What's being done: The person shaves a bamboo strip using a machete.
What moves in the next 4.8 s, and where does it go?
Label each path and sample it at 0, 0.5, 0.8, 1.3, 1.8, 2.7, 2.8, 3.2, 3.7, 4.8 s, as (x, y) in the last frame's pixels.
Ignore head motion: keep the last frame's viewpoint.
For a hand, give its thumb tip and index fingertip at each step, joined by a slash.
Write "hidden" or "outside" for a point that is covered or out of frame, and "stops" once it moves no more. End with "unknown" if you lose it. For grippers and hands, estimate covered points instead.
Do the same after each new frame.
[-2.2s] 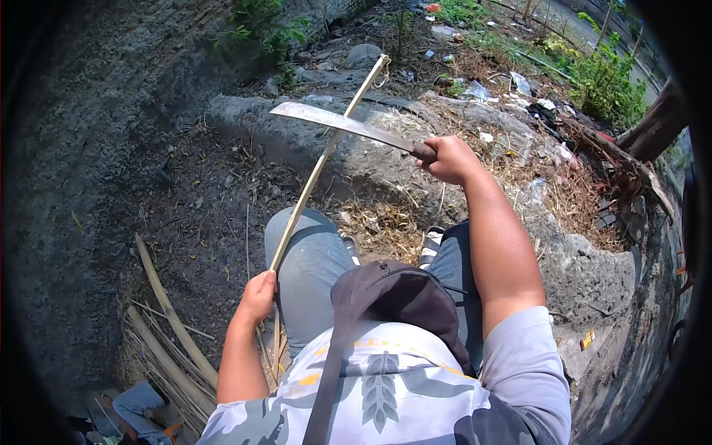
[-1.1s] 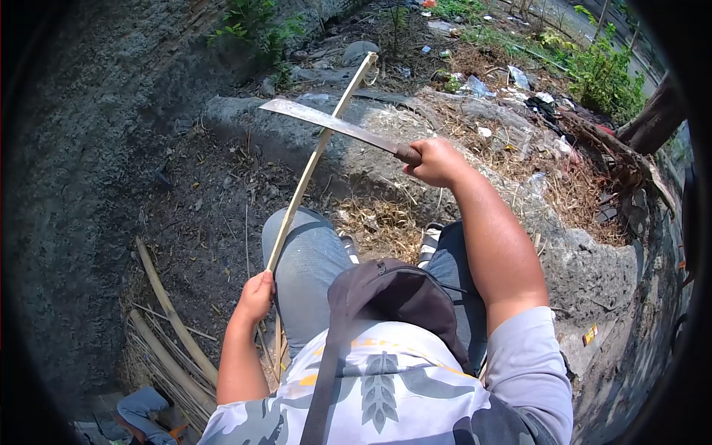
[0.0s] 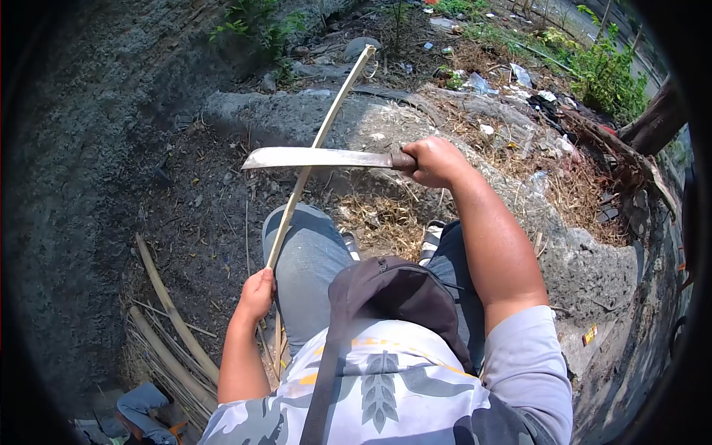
machete with brown handle: (329, 158) (325, 161) (338, 145) (331, 144) (333, 145) (327, 147) (325, 154) (351, 117) (346, 132) (317, 174)
right hand: (408, 174)/(409, 164) (402, 181)/(404, 171) (409, 172)/(414, 163) (404, 174)/(406, 165) (408, 170)/(410, 162) (403, 174)/(406, 165) (403, 176)/(404, 165) (412, 159)/(419, 151) (411, 168)/(414, 158) (402, 182)/(400, 172)

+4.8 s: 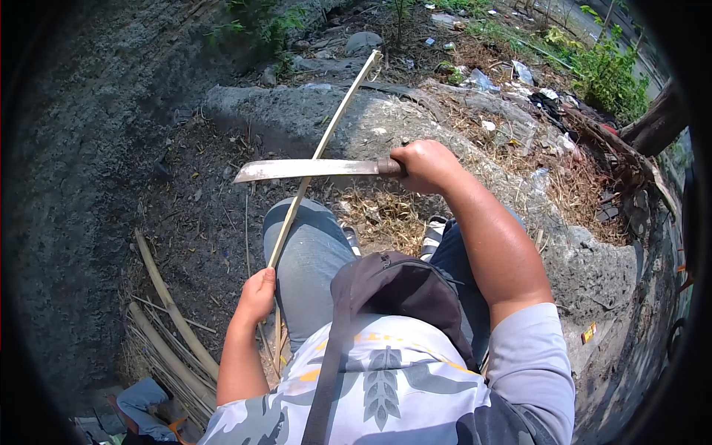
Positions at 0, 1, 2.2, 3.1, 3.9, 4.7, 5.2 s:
machete with brown handle: (319, 168) (317, 178) (319, 177) (357, 74) (315, 126) (312, 169) (305, 156)
thin bamboo strip: (306, 180) (309, 178) (310, 175) (304, 166) (309, 151) (316, 154) (314, 164)
left hand: (270, 267)/(273, 287) (273, 264)/(276, 280) (273, 262)/(275, 279) (255, 276)/(249, 293) (253, 263)/(246, 279) (260, 244)/(250, 259) (268, 253)/(256, 267)
right hand: (405, 177)/(403, 167) (399, 181)/(400, 172) (397, 179)/(401, 171) (421, 129)/(436, 126) (406, 146)/(411, 136) (409, 156)/(412, 145) (395, 172)/(404, 157)

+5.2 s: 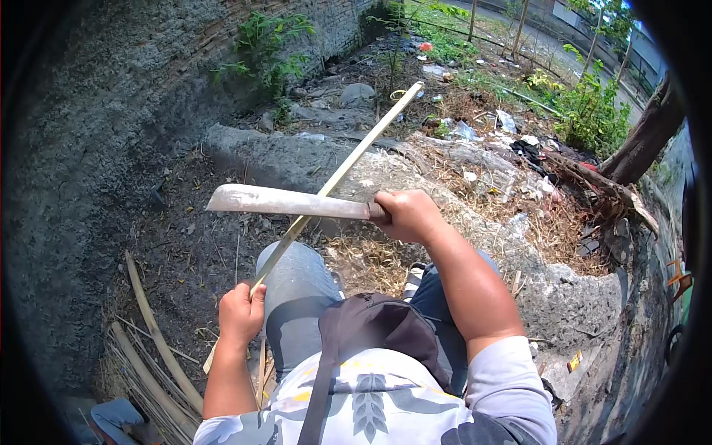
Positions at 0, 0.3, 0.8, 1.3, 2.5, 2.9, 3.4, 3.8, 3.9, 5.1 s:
machete with brown handle: (300, 204) (341, 147) (304, 232) (289, 232) (319, 189) (300, 219) (324, 170) (315, 200) (309, 198) (348, 149)
thin bamboo strip: (308, 211) (301, 216) (320, 216) (312, 202) (318, 224) (321, 213) (315, 219) (304, 219) (300, 214) (314, 224)
left hand: (263, 287)/(251, 298) (254, 300)/(244, 313) (278, 300)/(267, 312) (290, 290)/(277, 297) (288, 310)/(276, 315) (291, 310)/(280, 316) (282, 322)/(271, 325) (279, 319)/(268, 322) (282, 313)/(271, 318) (286, 317)/(272, 323)
right hand: (378, 221)/(386, 208) (397, 191)/(406, 188) (385, 225)/(384, 215) (375, 228)/(375, 217) (395, 212)/(397, 200) (380, 227)/(383, 215) (387, 210)/(392, 199) (392, 214)/(391, 204) (387, 219)/(386, 208) (393, 200)/(401, 195)

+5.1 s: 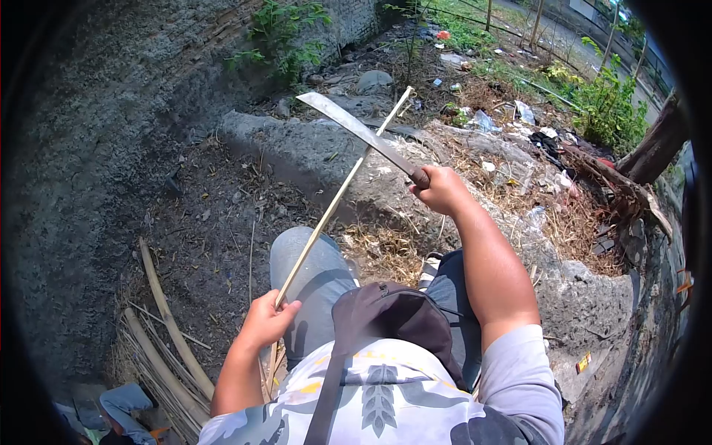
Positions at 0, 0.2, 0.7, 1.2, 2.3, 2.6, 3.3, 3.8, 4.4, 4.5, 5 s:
machete with brown handle: (366, 135) (321, 181) (384, 120) (371, 137) (318, 203) (358, 146) (346, 158) (319, 214) (305, 230) (301, 231) (295, 238)
thin bamboo strip: (330, 210) (330, 198) (335, 208) (337, 207) (347, 211) (336, 213) (338, 210) (350, 202) (342, 198) (340, 194) (350, 182)
left hand: (299, 304)/(285, 311) (302, 301)/(290, 306) (302, 310)/(289, 315) (294, 299)/(280, 304) (312, 293)/(294, 298) (301, 301)/(285, 306) (307, 303)/(292, 307) (321, 301)/(308, 301) (321, 290)/(309, 296) (321, 290)/(310, 296) (326, 288)/(309, 291)
right hand: (411, 188)/(419, 182) (393, 215)/(398, 204) (420, 182)/(430, 175) (434, 186)/(433, 177) (396, 221)/(397, 211) (418, 190)/(419, 181) (413, 196)/(416, 187) (404, 223)/(403, 213) (388, 232)/(386, 223) (384, 228)/(382, 219) (386, 227)/(385, 214)

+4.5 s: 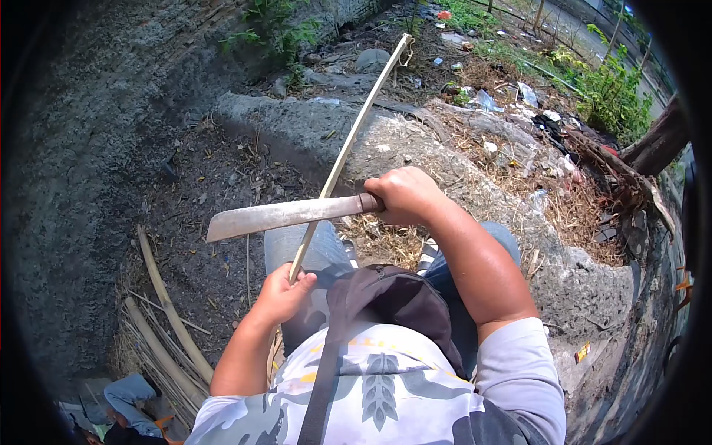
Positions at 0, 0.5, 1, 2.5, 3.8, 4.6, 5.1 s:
machete with brown handle: (295, 212) (288, 220) (281, 220) (287, 219) (319, 163) (293, 213) (297, 192)
thin bamboo strip: (335, 172) (345, 160) (334, 162) (343, 171) (337, 173) (334, 164) (337, 167)
left hand: (316, 274)/(305, 279) (321, 271)/(304, 275) (328, 262)/(315, 262) (331, 261)/(322, 258) (304, 275)/(299, 273) (321, 262)/(305, 265) (322, 271)/(304, 272)
right hand: (382, 208)/(380, 199) (383, 207)/(382, 194) (374, 211)/(371, 201) (373, 214)/(373, 203) (408, 186)/(405, 172) (382, 209)/(380, 198) (392, 204)/(387, 192)

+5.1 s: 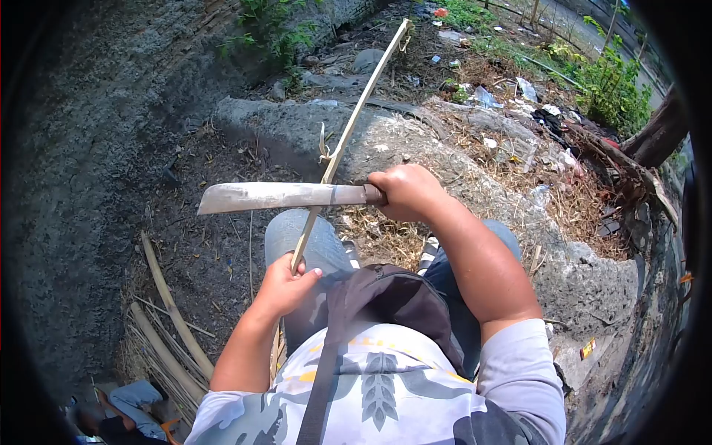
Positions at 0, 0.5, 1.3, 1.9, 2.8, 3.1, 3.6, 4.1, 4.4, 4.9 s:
machete with brown handle: (293, 195) (316, 163) (302, 199) (312, 182) (266, 209) (294, 148) (292, 136) (293, 166) (275, 216) (293, 145)
thin bamboo strip: (332, 168) (336, 174) (341, 176) (326, 179) (273, 176) (277, 179) (279, 164) (288, 187) (309, 164) (290, 171)
left hand: (320, 272)/(302, 273) (323, 276)/(305, 272) (312, 281)/(296, 278) (300, 287)/(282, 287) (272, 285)/(258, 286) (274, 285)/(260, 290) (281, 278)/(268, 283) (274, 294)/(262, 300) (282, 270)/(276, 286) (268, 280)/(271, 295)
right hand: (387, 203)/(383, 192) (406, 190)/(401, 180) (392, 201)/(388, 191) (392, 199)/(396, 185) (362, 202)/(365, 189) (381, 173)/(387, 163) (377, 180)/(381, 169) (386, 176)/(388, 166) (368, 205)/(368, 194) (388, 178)/(391, 168)

